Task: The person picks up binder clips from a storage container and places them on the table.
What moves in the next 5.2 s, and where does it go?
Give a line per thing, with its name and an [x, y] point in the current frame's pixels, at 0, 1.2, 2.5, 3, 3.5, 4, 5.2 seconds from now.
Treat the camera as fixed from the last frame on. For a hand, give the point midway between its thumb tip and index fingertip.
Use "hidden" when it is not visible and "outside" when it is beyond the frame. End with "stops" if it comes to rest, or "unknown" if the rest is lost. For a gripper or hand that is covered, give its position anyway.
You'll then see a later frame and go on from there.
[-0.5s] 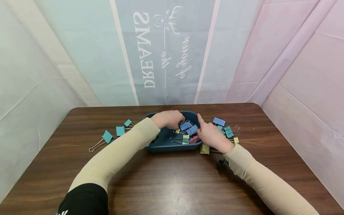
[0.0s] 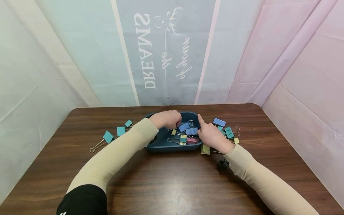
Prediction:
small teal binder clip: hidden [137, 109] [117, 127] stops
left hand: [179, 128] [142, 114] [121, 122] [148, 116] [172, 115] [180, 125] [177, 131]

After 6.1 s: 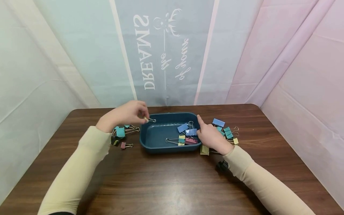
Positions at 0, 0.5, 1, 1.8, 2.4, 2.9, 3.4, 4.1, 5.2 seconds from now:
small yellow binder clip: [146, 119] [116, 129] [111, 133] stops
small teal binder clip: [182, 141] [182, 141] [182, 141] [182, 141] [182, 141] [182, 141] [181, 141] [180, 141] [152, 123]
left hand: [148, 121] [119, 131] [112, 135] [142, 122] [185, 121] [187, 140] [187, 143] [182, 143] [155, 124]

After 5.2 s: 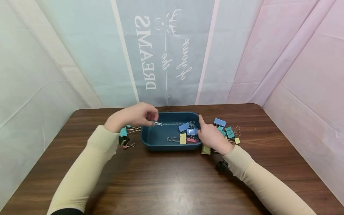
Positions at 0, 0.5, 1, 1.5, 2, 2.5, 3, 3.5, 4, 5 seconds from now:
small teal binder clip: [153, 122] [120, 128] [116, 132] stops
large yellow binder clip: [183, 139] [183, 139] [183, 139] [183, 139] [183, 139] [183, 139] [182, 139] [183, 138] [181, 126] [122, 119]
left hand: [156, 124] [122, 129] [116, 129] [130, 126] [165, 119] [187, 122] [186, 141] [187, 142] [184, 131] [124, 122]

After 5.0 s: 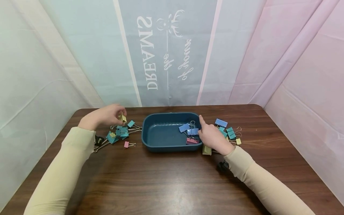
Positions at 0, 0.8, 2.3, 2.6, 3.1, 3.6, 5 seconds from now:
large blue binder clip: [184, 128] [184, 128] [184, 128] [184, 128] [183, 128] [182, 131] [136, 115]
left hand: [126, 121] [122, 122] [187, 111] [191, 122] [188, 131] [186, 133] [138, 118]

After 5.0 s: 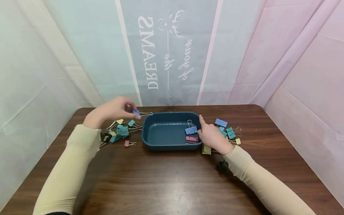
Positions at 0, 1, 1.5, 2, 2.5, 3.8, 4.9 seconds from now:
large blue binder clip: [137, 113] [99, 133] stops
large blue binder clip: [191, 130] [191, 130] [191, 130] [191, 130] [191, 130] [190, 130] [130, 111]
left hand: [138, 117] [100, 135] [108, 123] [155, 108] [191, 117] [193, 130] [131, 113]

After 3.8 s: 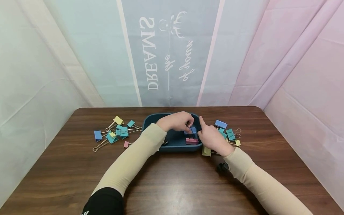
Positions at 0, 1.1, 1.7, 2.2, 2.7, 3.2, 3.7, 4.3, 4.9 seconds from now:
large blue binder clip: [190, 131] [131, 112] [109, 125] [108, 130] stops
large pink binder clip: [192, 141] [192, 141] [192, 141] [192, 141] [192, 141] [192, 141] [192, 141] [193, 141] [188, 134]
left hand: [193, 131] [131, 114] [110, 122] [108, 127] [116, 117] [160, 104] [193, 118] [196, 141] [190, 136]

